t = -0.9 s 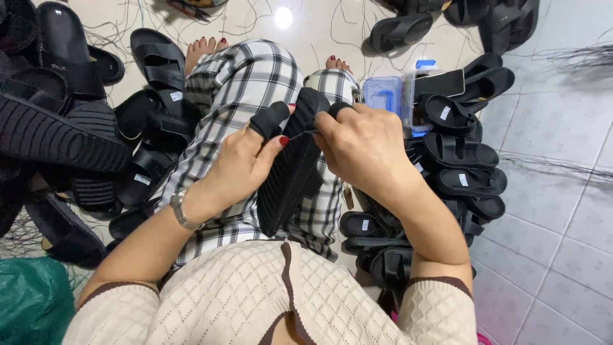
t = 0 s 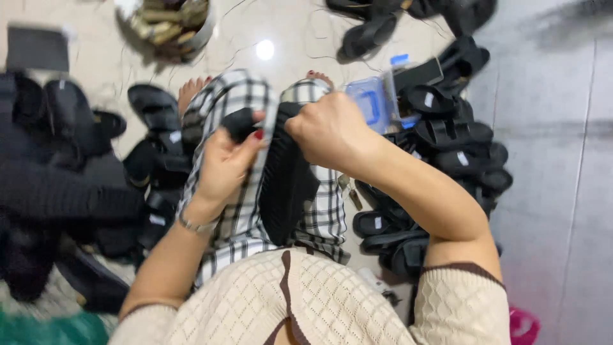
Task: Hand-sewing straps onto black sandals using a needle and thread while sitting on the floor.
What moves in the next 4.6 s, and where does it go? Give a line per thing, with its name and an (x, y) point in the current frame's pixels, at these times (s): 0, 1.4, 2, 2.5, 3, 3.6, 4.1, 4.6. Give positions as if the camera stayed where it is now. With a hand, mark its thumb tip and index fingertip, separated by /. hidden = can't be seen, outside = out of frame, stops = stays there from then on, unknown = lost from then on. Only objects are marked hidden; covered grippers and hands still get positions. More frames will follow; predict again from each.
black sandal: (285, 177) (284, 181) (545, 160) (528, 151) stops
red thread snips: hidden hidden (600, 193) (353, 159) (352, 126) (352, 126) hidden hidden
left hand: (263, 139)/(258, 117) (107, 121)/(98, 100) (221, 134)/(221, 124) (216, 139)/(216, 133) (230, 133)/(220, 140) (231, 125)/(220, 144) (255, 129)/(248, 141) (279, 157)/(278, 157)
right hand: (307, 132)/(309, 137) (265, 117)/(290, 93) (529, 155)/(609, 162) (329, 160)/(331, 157) (335, 193)/(347, 181) (338, 172)/(341, 166) (365, 166)/(366, 168) (323, 90)/(319, 65)

